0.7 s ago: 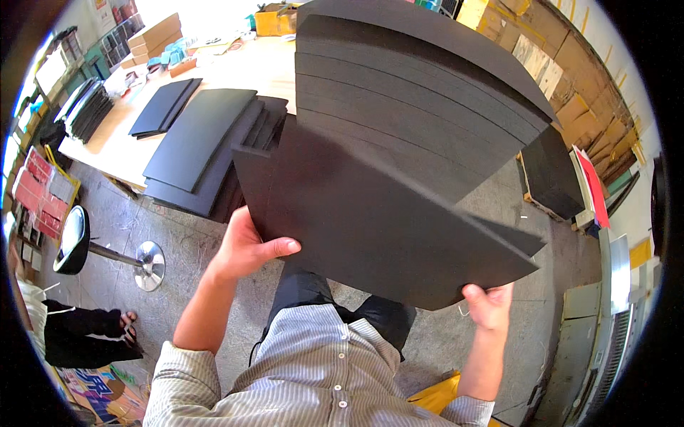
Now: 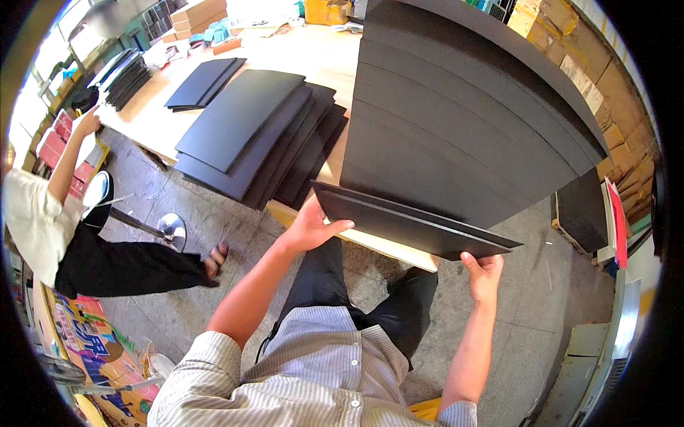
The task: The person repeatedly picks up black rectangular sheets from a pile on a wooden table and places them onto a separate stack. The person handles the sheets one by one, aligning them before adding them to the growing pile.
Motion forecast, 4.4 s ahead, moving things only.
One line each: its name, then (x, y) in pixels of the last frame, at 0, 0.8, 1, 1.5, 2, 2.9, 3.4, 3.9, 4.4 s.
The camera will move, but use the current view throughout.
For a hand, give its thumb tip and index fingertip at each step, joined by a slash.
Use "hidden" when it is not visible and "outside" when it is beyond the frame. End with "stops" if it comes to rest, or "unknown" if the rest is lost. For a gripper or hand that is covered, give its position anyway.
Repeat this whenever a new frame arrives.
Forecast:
thin bunch of black sheets: (411, 224) (436, 242) (396, 289) (212, 185) (238, 128) (239, 115) stops
thick batch of black sheets: (502, 59) (502, 59) (502, 59) (502, 59) (502, 59) (502, 59) (506, 46) (502, 43) (530, 53)
left hand: (350, 224)/(348, 204) (349, 248)/(348, 233) (299, 291)/(311, 271) (164, 251)/(167, 235) (196, 162)/(206, 162) (420, 30)/outside (394, 8)/outside outside outside/(392, 5)
right hand: (464, 253)/(470, 242) (473, 266)/(481, 258) (461, 289)/(476, 278) (466, 292)/(460, 286) (466, 305)/(460, 304) (563, 251)/(579, 228) (587, 143)/(595, 122) (590, 134)/(586, 116) (607, 154)/(607, 123)

